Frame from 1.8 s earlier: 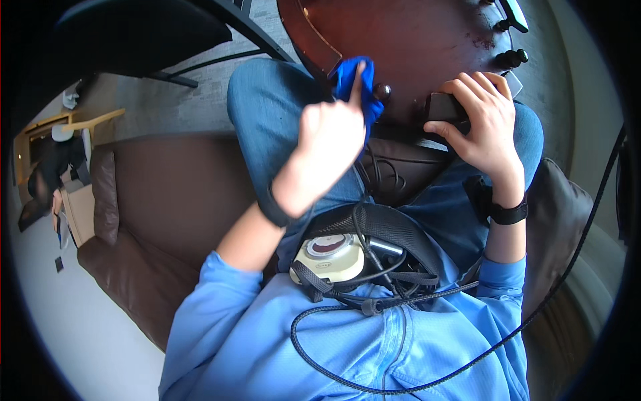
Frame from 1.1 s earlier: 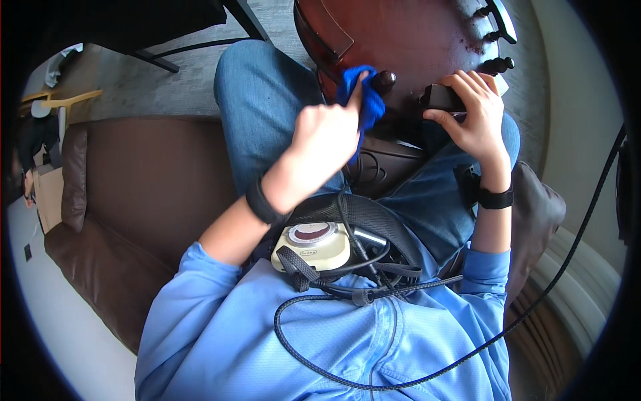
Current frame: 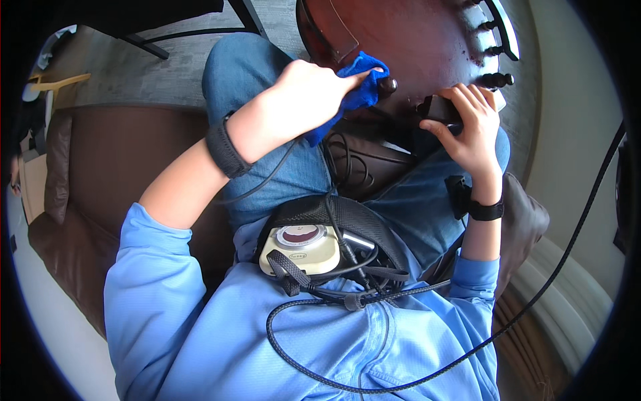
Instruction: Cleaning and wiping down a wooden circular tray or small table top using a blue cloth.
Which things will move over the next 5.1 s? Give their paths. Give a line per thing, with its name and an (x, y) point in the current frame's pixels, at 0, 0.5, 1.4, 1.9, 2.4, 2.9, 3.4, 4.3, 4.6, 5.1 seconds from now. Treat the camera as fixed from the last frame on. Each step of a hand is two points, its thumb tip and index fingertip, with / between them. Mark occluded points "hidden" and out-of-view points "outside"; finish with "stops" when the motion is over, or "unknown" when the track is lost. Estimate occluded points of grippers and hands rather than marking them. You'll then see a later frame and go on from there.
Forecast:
blue cloth: (357, 88) (365, 84) (356, 76) (358, 101) (353, 103) (344, 95) (336, 112) (341, 102) (351, 141) (331, 97)
round dark red wooden side table: (405, 46) (408, 45) (420, 42) (419, 41) (419, 47) (428, 32) (431, 22) (434, 18) (438, 23) (449, 22)
left hand: (331, 97)/(363, 68) (345, 103)/(362, 69) (344, 92)/(350, 56) (338, 128)/(364, 80) (323, 124)/(360, 82) (315, 100)/(364, 76) (322, 112)/(371, 97) (319, 111)/(362, 78) (343, 139)/(381, 127) (330, 81)/(333, 89)
right hand: (421, 123)/(443, 98) (421, 123)/(442, 98) (424, 111)/(446, 89) (425, 110)/(446, 88) (424, 112)/(447, 91) (434, 110)/(460, 91) (422, 122)/(444, 101) (429, 114)/(452, 94) (424, 118)/(444, 93) (418, 107)/(437, 84)

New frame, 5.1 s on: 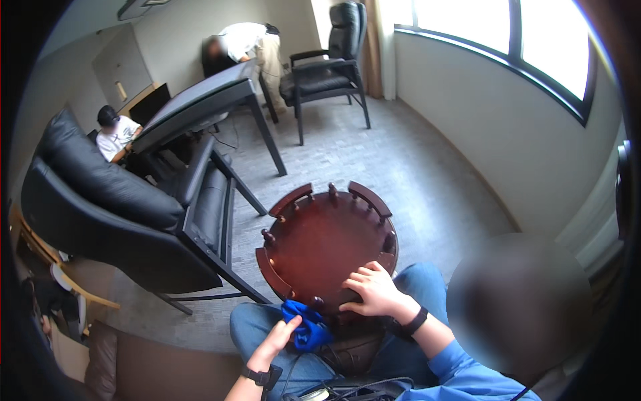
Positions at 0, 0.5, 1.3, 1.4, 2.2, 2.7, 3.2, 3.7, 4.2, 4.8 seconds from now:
blue cloth: (306, 326) (331, 333) (302, 307) (303, 307) (309, 309) (304, 313) (298, 317) (292, 313) (287, 312) (275, 301)
round dark red wooden side table: (329, 251) (333, 257) (319, 260) (319, 260) (318, 262) (309, 263) (324, 267) (325, 268) (327, 268) (330, 264)
left hand: (300, 318)/(307, 320) (323, 325)/(328, 325) (303, 294)/(306, 294) (302, 294)/(306, 295) (303, 290)/(308, 292) (296, 295)/(303, 302) (285, 298)/(293, 300) (283, 291)/(287, 291) (281, 292)/(282, 289) (280, 287)/(273, 284)
right hand: (342, 307)/(346, 287) (342, 316)/(348, 295) (350, 306)/(353, 286) (352, 306)/(355, 286) (355, 302)/(357, 283) (345, 303)/(349, 282) stops

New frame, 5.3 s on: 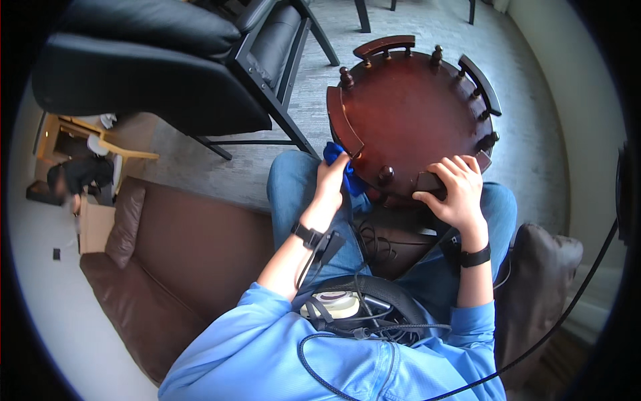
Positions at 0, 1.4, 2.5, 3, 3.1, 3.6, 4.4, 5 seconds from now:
blue cloth: (344, 168) (344, 142) (336, 157) (328, 144) (326, 144) (339, 160) (351, 166) (368, 167)
round dark red wooden side table: (411, 120) (397, 128) (404, 138) (401, 124) (395, 115) (407, 121) (410, 128) (407, 121)
left hand: (347, 152)/(345, 148) (363, 159)/(351, 143) (345, 176)/(351, 166) (343, 163)/(342, 155) (346, 166)/(342, 160) (353, 188)/(350, 174) (347, 188)/(349, 168) (371, 198)/(373, 180)
right hand: (417, 194)/(432, 173) (425, 188)/(440, 165) (422, 191)/(437, 169) (418, 178)/(434, 156) (419, 183)/(434, 164) (419, 194)/(435, 173) (419, 191)/(433, 169) (417, 188)/(432, 165)

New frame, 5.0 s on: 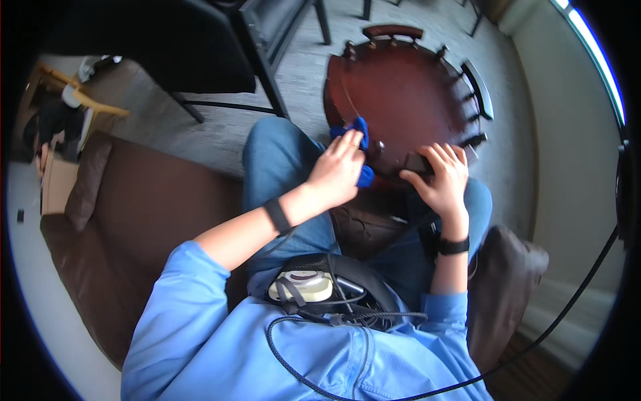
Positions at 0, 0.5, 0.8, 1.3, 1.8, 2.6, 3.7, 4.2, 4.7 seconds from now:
blue cloth: (355, 146) (363, 151) (363, 150) (365, 137) (371, 146) (365, 185) (377, 170) (364, 189) (352, 143)
round dark red wooden side table: (405, 108) (397, 107) (399, 107) (403, 106) (411, 122) (420, 128) stops
left hand: (352, 177)/(357, 159) (359, 188)/(361, 177) (362, 190)/(359, 182) (361, 167)/(358, 156) (362, 180)/(359, 169) (358, 211)/(367, 196) (365, 199)/(368, 183) (352, 207)/(351, 194) (354, 119)/(353, 113)

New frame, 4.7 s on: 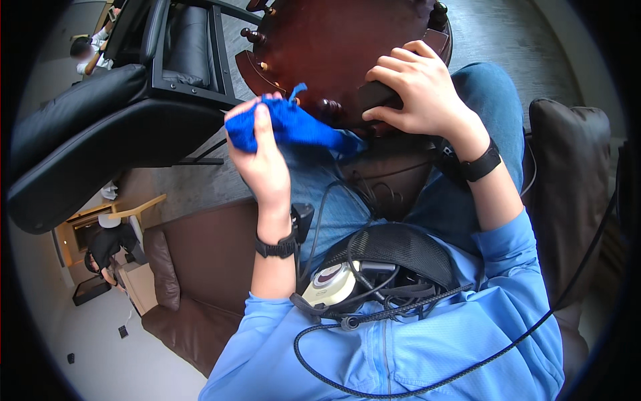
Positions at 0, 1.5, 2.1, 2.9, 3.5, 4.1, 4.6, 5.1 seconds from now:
blue cloth: (285, 125) outside (346, 69) (351, 53) (402, 149) (457, 60) (417, 42) (403, 82)
round dark red wooden side table: (345, 48) (362, 19) (328, 26) (313, 28) (331, 24) (346, 35) (340, 36) (334, 40)
left hand: (266, 105)/(266, 98) (380, 20)/(382, 9) (351, 140)/(343, 137) (374, 113)/(370, 83) (406, 151)/(408, 133) (292, 85)/(296, 77) (286, 89)/(293, 83) (285, 87)/(291, 85)
right hand: (369, 111)/(376, 79) (365, 122)/(375, 92) (370, 113)/(368, 82) (370, 110)/(359, 65) (395, 190)/(396, 101) (398, 66)/(409, 53) (416, 57)/(413, 44) (341, 123)/(352, 86)

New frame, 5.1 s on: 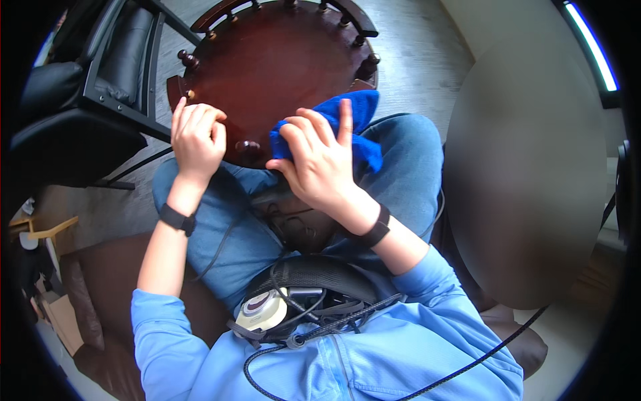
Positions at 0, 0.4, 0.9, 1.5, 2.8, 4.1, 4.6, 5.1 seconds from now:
blue cloth: (333, 130) (367, 85) (316, 21) (297, 50) (262, 55) (259, 77) (243, 67) (245, 64)
round dark red wooden side table: (275, 80) (269, 85) (238, 48) (243, 44) (237, 38) stops
left hand: (214, 121)/(219, 119) (213, 116)/(215, 120) (175, 58)/(174, 65) (171, 44)/(165, 40) (178, 48)/(152, 44) (181, 52)/(156, 41) (179, 54)/(155, 44) (178, 56)/(152, 44)
right hand: (268, 166)/(283, 130) (315, 88)/(329, 82) outside (305, 69)/(290, 39) (252, 68)/(245, 39) (259, 68)/(243, 52) (251, 84)/(231, 64) (265, 77)/(235, 59)

